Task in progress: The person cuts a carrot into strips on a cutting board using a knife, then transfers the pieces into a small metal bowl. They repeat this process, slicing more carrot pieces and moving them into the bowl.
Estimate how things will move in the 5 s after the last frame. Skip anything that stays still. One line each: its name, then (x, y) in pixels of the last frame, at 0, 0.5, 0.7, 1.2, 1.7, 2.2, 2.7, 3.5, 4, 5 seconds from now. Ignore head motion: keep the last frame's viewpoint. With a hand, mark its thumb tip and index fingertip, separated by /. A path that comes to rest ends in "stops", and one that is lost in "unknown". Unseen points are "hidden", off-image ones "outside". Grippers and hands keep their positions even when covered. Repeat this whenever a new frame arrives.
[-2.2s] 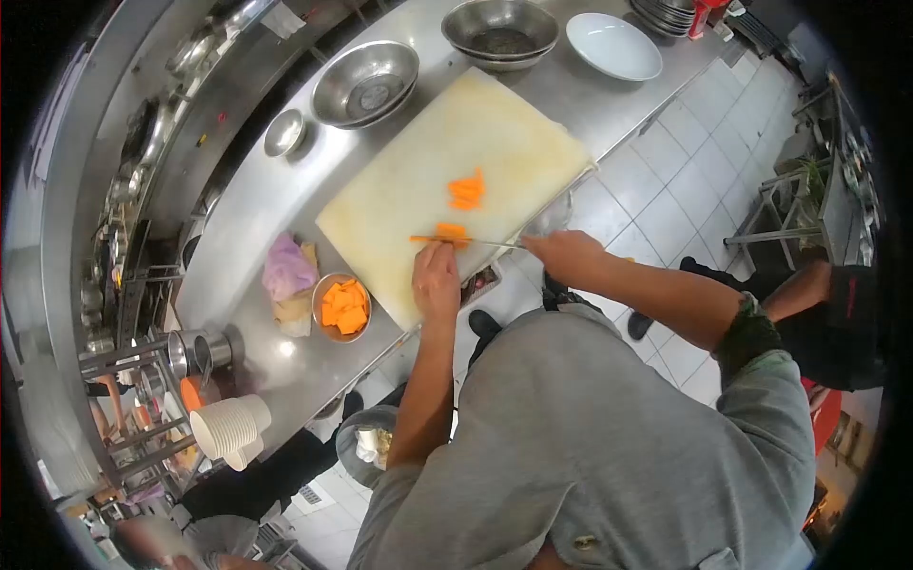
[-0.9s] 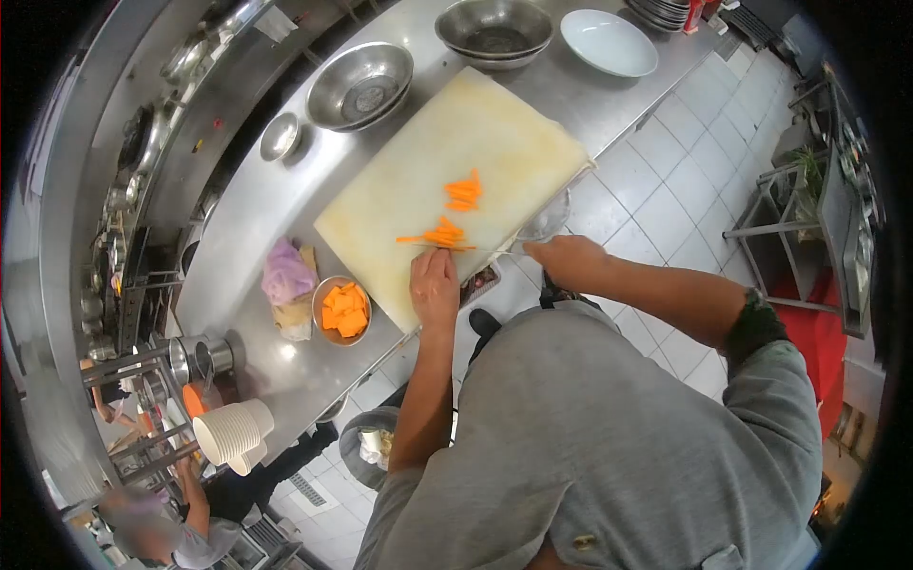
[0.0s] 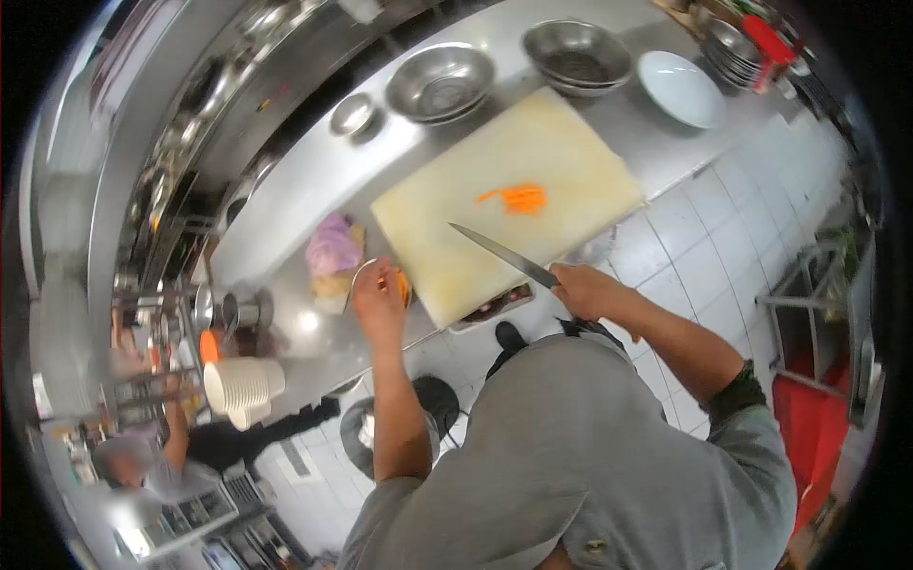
long kitchen knife: (519, 261) (538, 227) (543, 227) (534, 253) (530, 253) (534, 261) (525, 258) (540, 272) (537, 229) (542, 230)
carrot piece: hidden hidden (373, 293) (496, 256) (503, 249) (503, 247) (501, 246) (500, 246) hidden hidden
left hand: (393, 273)/(387, 259) (385, 299)/(378, 282) (371, 295)/(368, 287) (492, 261)/(490, 248) (500, 259)/(501, 252) (498, 260)/(500, 253) (499, 260)/(501, 257) (499, 262)/(500, 261) (515, 238)/(519, 231) (468, 257)/(474, 245)
right hand: (557, 292)/(561, 284) (577, 259)/(581, 253) (578, 261)/(580, 255) (592, 289)/(580, 267) (586, 288)/(575, 268) (590, 294)/(576, 274) (577, 292)/(567, 271) (587, 308)/(577, 288) (578, 262)/(572, 247) (583, 259)/(579, 245)

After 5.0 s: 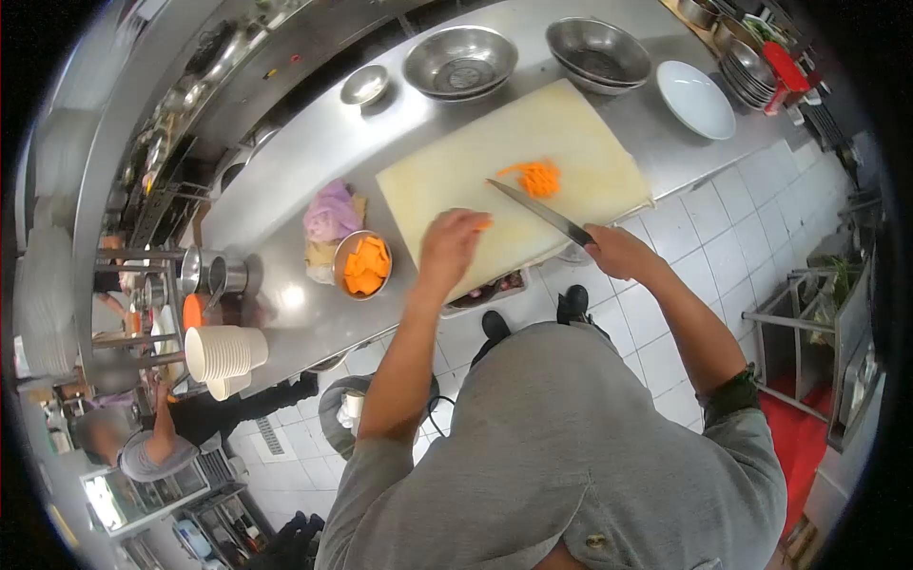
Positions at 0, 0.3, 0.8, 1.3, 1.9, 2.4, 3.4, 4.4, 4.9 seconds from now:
long kitchen knife: (551, 215) (556, 223) (566, 238) (555, 239) (546, 226) (558, 248) (555, 246) (545, 239) (549, 247)
carrot piece: (482, 224) (500, 245) (523, 223) (520, 223) (520, 221) (519, 221) (506, 237) (514, 229) (514, 232)
left hand: (477, 232)/(484, 221) (482, 254)/(493, 237) (510, 228)/(519, 223) (507, 226)/(514, 221) (509, 228)/(514, 225) (508, 228)/(511, 224) (494, 244)/(498, 235) (504, 237)/(509, 230) (502, 240)/(507, 234)
right hand: (590, 247)/(586, 234) (597, 259)/(597, 246) (622, 276)/(612, 260) (604, 273)/(593, 259) (596, 267)/(584, 248) (606, 292)/(599, 274) (601, 287)/(595, 269) (591, 273)/(579, 252) (594, 282)/(584, 260)

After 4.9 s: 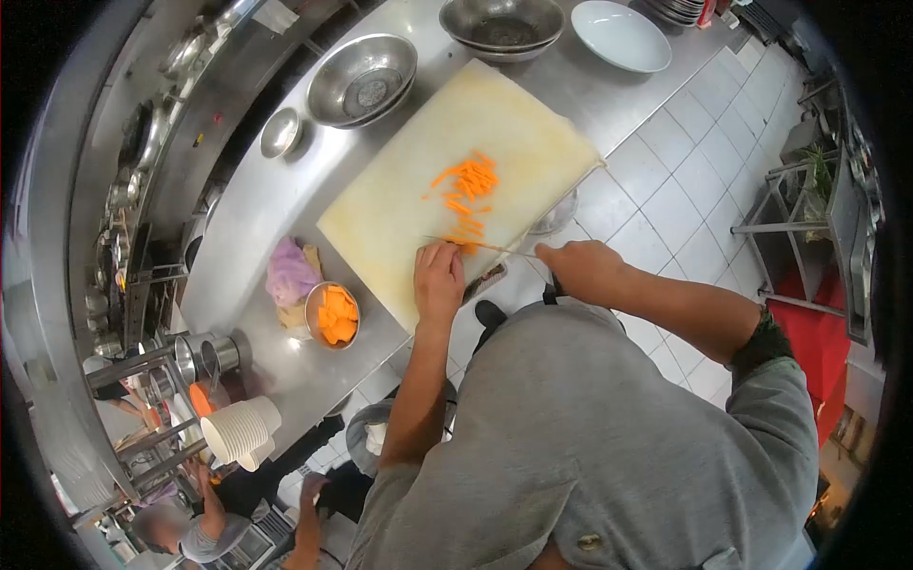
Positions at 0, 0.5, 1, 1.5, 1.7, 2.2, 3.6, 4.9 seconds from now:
long kitchen knife: (502, 249) (486, 247) (503, 258) (494, 189) (499, 203) (485, 222) (516, 245) (513, 248)
carrot piece: hidden hidden hidden hidden hidden (324, 300) (466, 232) (466, 237)
left hand: (454, 256)/(456, 248) (457, 260)/(459, 255) (457, 257)/(456, 253) (433, 217)/(434, 202) (323, 318)/(315, 307) (336, 300)/(315, 287) (462, 244)/(462, 238) (461, 245)/(462, 242)
right hand: (560, 272)/(543, 251) (543, 269)/(531, 255) (559, 283)/(550, 269) (556, 209)/(547, 199) (562, 236)/(553, 221) (531, 243)/(533, 235) (576, 272)/(561, 253) (572, 277)/(560, 259)

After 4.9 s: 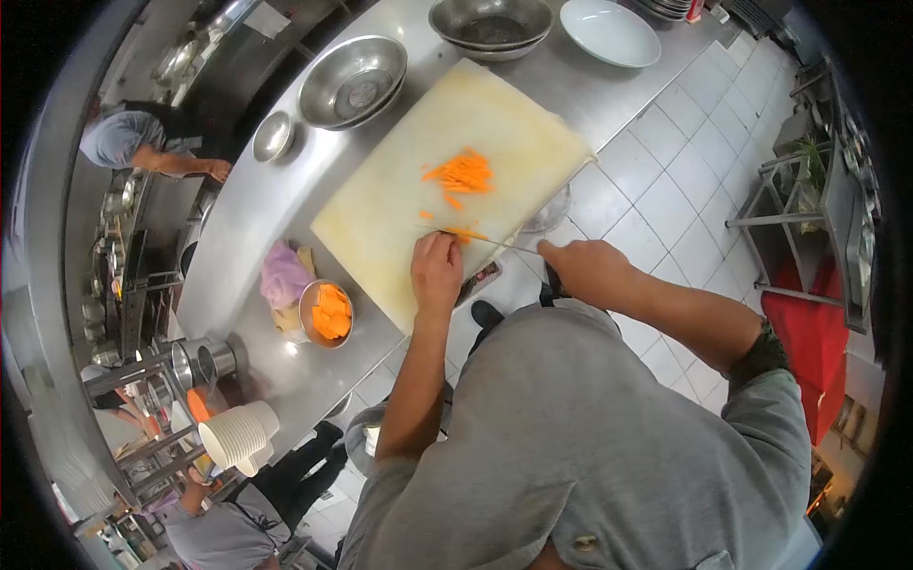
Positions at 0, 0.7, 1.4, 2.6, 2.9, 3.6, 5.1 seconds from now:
long kitchen knife: (505, 245) (489, 237) (486, 242) (480, 219) (476, 227) (502, 234) (491, 237)
right hand: (565, 272)/(553, 254) (548, 261)/(533, 243) (544, 267)/(536, 253) (542, 242)/(534, 228) (537, 250)/(526, 235) (571, 254)/(554, 239) (555, 249)/(542, 237)

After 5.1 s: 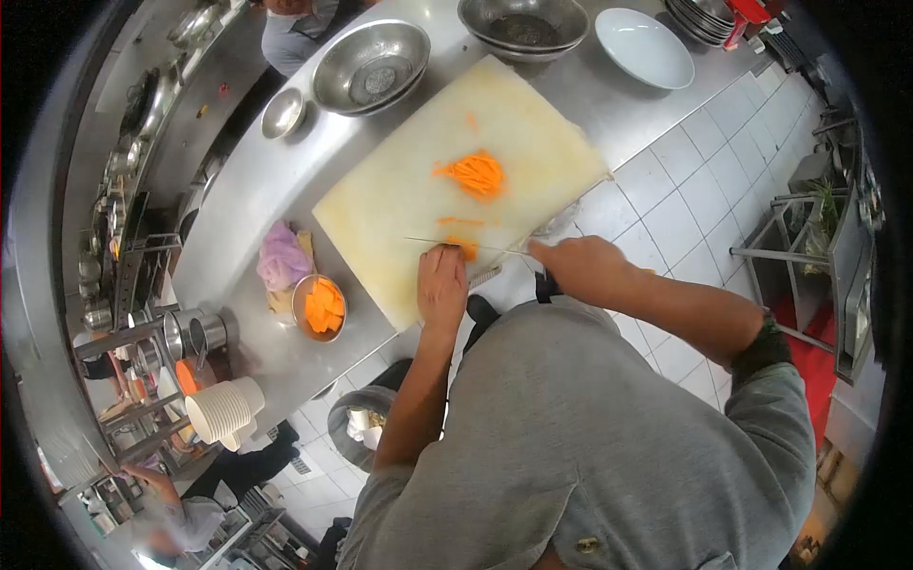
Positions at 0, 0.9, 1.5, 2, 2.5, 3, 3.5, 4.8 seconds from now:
long kitchen knife: (496, 249) (504, 258) (486, 252) (489, 258) (476, 257) (486, 213) (494, 198) (499, 215)
left hand: (457, 256)/(458, 251) (455, 262)/(456, 256) (456, 260)/(459, 254) (455, 264)/(458, 260) (456, 264)/(457, 261) (465, 222)/(465, 217) (326, 300)/(313, 288) (444, 233)/(438, 222)
right hand: (560, 270)/(548, 256) (560, 281)/(543, 265) (549, 273)/(531, 254) (544, 277)/(531, 267) (538, 273)/(525, 263) (536, 234)/(527, 224) (546, 237)/(547, 227) (548, 243)/(546, 229)

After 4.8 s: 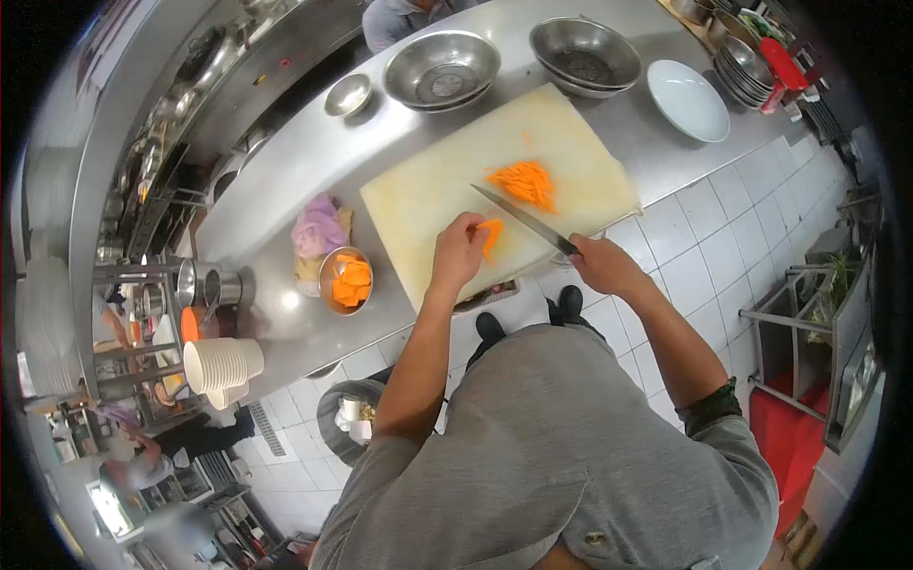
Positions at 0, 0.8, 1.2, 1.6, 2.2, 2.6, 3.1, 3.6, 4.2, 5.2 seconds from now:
long kitchen knife: (536, 225) (545, 231) (544, 249) (560, 249) (532, 243) (526, 246) (520, 245) (525, 246) (537, 261) (530, 246)
left hand: (484, 231)/(480, 221) (495, 249)/(504, 224) (502, 258)/(502, 244) (501, 251)/(502, 240) (502, 247)/(502, 240) (501, 248)/(500, 243) stops
right hand: (576, 258)/(575, 246) (585, 263)/(580, 250) (602, 278)/(586, 259) (621, 282)/(608, 264) (589, 272)/(581, 260) (583, 281)/(570, 259) (571, 271)/(559, 252) (576, 278)/(563, 258) (601, 297)/(586, 276) (589, 275)/(574, 257)

